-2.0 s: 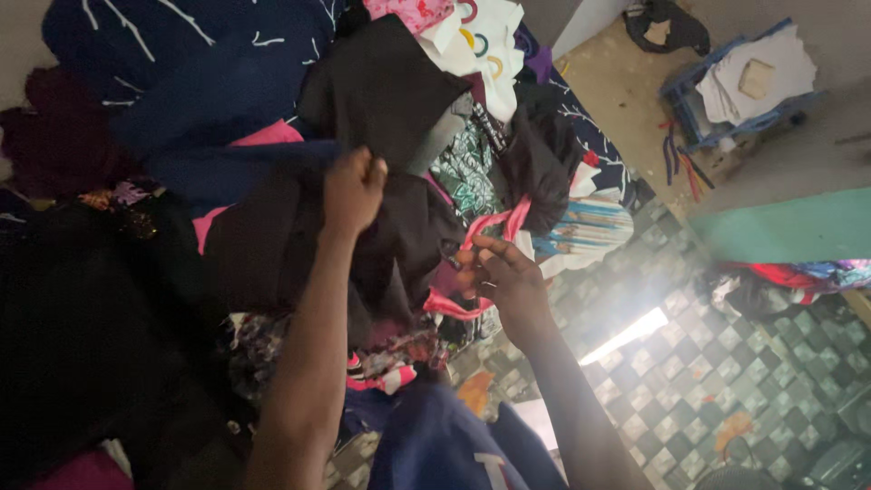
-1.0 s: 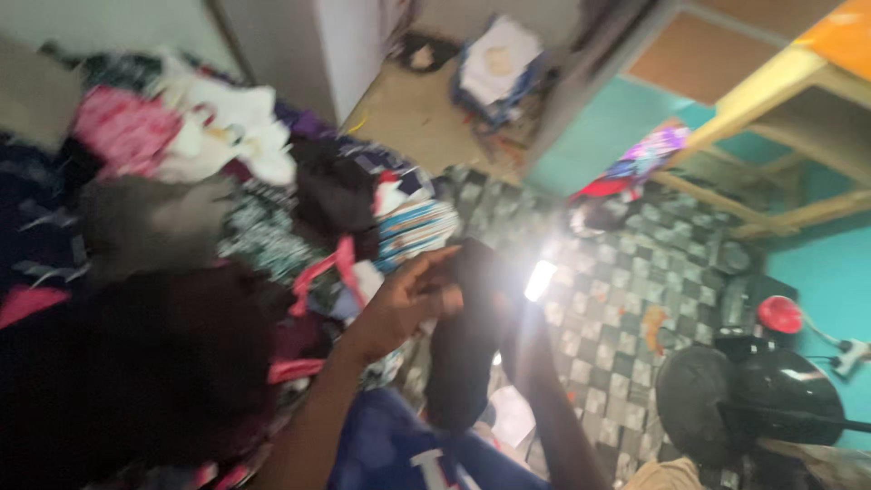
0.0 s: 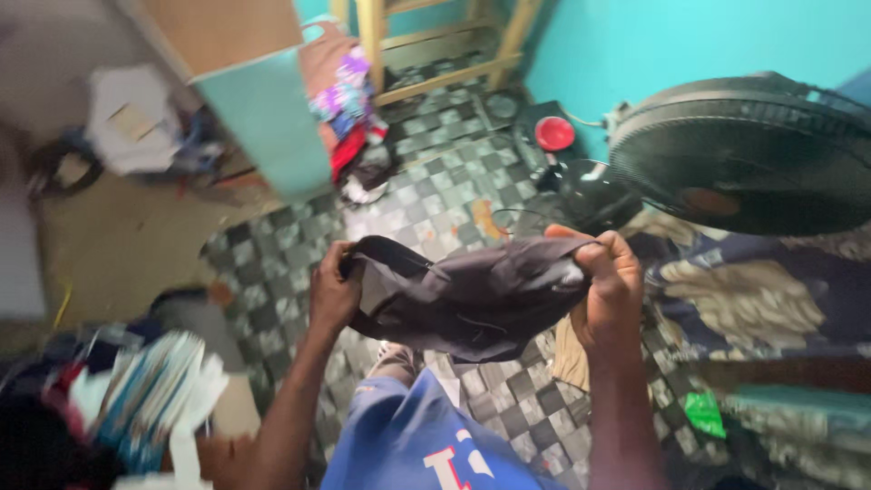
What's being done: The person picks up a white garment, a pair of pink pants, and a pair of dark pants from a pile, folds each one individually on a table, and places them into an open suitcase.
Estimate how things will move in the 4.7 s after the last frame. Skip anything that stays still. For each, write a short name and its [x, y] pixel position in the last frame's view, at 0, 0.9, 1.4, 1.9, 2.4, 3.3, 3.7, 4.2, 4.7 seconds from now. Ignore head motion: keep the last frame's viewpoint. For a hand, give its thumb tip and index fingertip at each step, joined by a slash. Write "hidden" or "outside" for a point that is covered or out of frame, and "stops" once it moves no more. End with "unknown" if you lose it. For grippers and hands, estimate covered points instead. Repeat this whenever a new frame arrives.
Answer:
dark pants: [465, 299] [473, 102] outside outside outside outside outside outside outside
left hand: [365, 260]/[361, 243] [480, 58]/[477, 43] outside outside outside outside outside outside outside
right hand: [582, 248]/[582, 242] [512, 74]/[515, 91] outside [588, 28]/[585, 25] outside outside outside outside outside

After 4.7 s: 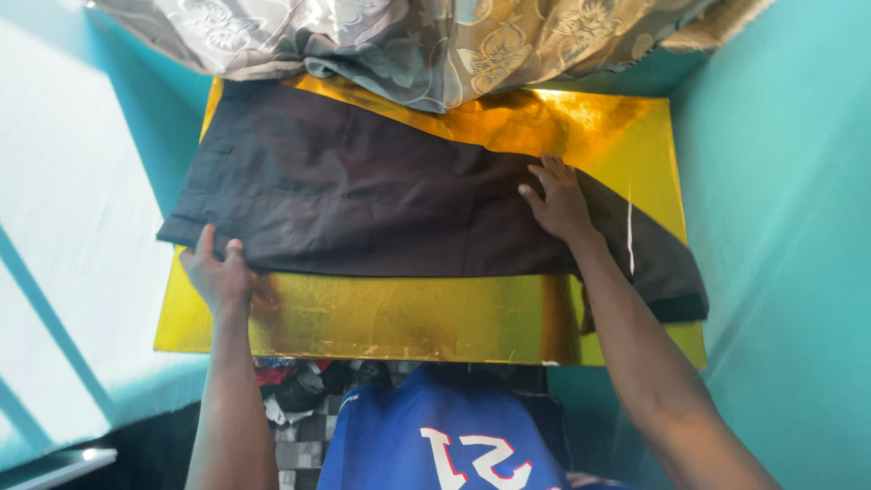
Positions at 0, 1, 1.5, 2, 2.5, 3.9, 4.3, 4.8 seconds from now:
dark pants: [415, 201] [394, 212] [431, 199] [452, 210] [457, 201] [393, 222] [386, 213] [392, 204]
left hand: [236, 240]/[209, 222] [382, 272]/[378, 250] [436, 220]/[425, 215] [445, 226]/[437, 220] [586, 292]/[553, 209] [359, 156]/[346, 130] [323, 142]/[298, 101] [335, 179]/[312, 148]
right hand: [523, 186]/[533, 163] [658, 301]/[700, 321] [746, 223]/[752, 234] [751, 215]/[762, 211] [641, 211]/[629, 212] [527, 207]/[566, 193] [533, 202]/[574, 185] [600, 202]/[637, 197]

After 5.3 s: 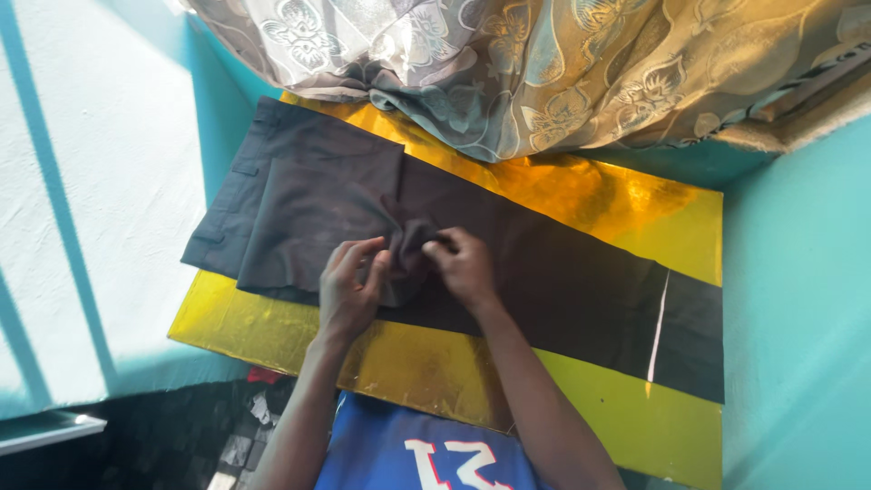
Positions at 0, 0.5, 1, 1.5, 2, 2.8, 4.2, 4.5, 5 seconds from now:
dark pants: [442, 248] [467, 245] [471, 247] [477, 254] [463, 252] [445, 243] [458, 226] [499, 253] [560, 267]
left hand: [383, 254]/[379, 242] [383, 259]/[374, 248] [423, 289]/[405, 254] [410, 302]/[404, 297] [471, 274]/[454, 236] [327, 197]/[306, 175] [497, 236]/[506, 194] [495, 251]/[502, 239] [452, 243]/[439, 223]
right hand: [425, 244]/[431, 232] [728, 302]/[725, 278] [755, 377]/[752, 355] [781, 406]/[783, 381] [688, 337]/[714, 331] [627, 255]/[660, 243] [539, 253]/[490, 246] [561, 251]/[565, 240] [675, 301]/[674, 273]

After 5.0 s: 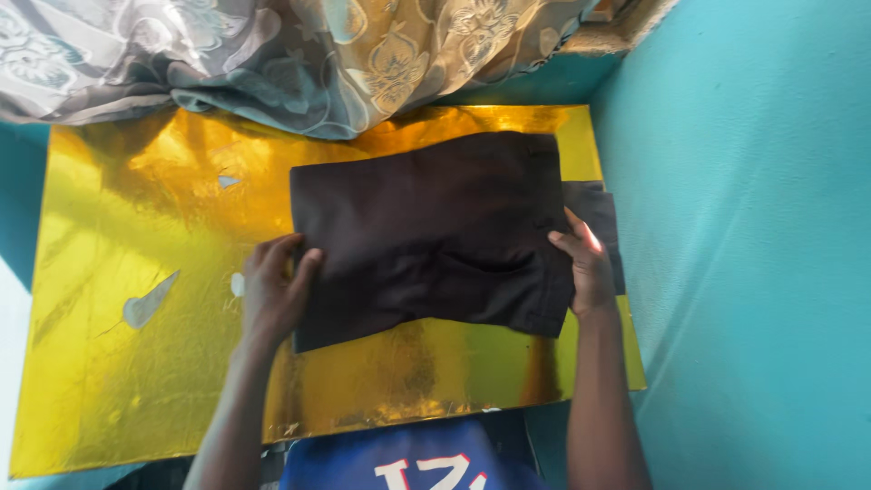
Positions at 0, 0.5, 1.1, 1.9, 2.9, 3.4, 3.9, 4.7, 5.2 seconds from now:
dark pants: [438, 238] [430, 241] [415, 250] [375, 155] [356, 249] [296, 250] [236, 250] [376, 259] [401, 254]
left hand: [316, 252]/[296, 234] [315, 266]/[281, 228] [301, 232]/[256, 208] [148, 175]/[134, 161] [226, 235]/[180, 210] [157, 241]/[162, 239] outside [321, 250]/[304, 233] [311, 242]/[275, 213]
right hand: [553, 236]/[549, 204] [536, 256]/[561, 228] [538, 248]/[600, 231] [550, 193]/[566, 168] [508, 209]/[516, 199] [327, 249]/[346, 224] [453, 235]/[472, 216] [443, 230]/[442, 215] [503, 216]/[518, 194]

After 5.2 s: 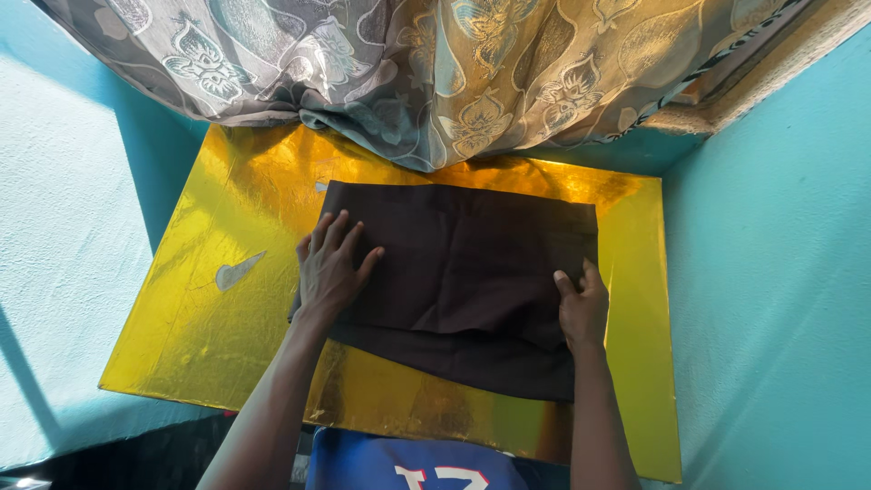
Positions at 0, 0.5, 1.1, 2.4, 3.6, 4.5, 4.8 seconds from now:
dark pants: [452, 283] [459, 282] [452, 273] [465, 303] [444, 296] [375, 311] [305, 395]
left hand: [379, 254]/[356, 224] [386, 246]/[353, 202] [339, 226]/[333, 203] [533, 279]/[512, 238] [411, 268]/[409, 228] [320, 313]/[298, 288] [216, 426]/[217, 382]
right hand: [554, 272]/[574, 254] [573, 272]/[599, 255] [535, 266]/[564, 249] [578, 311]/[539, 286] [480, 285]/[505, 265] [422, 287]/[432, 263] [357, 345]/[353, 322]

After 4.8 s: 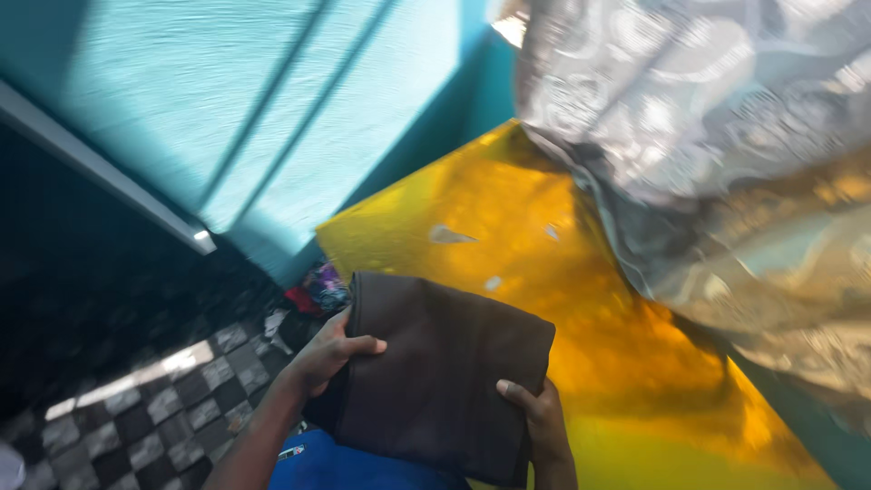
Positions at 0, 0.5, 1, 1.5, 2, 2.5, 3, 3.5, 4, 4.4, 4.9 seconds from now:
dark pants: [438, 378] [99, 413] outside outside outside outside hidden hidden outside outside outside
left hand: [381, 344]/[391, 307] outside outside outside outside unknown
right hand: [504, 382]/[501, 356] [168, 343]/[175, 334] outside outside outside outside outside outside outside outside outside

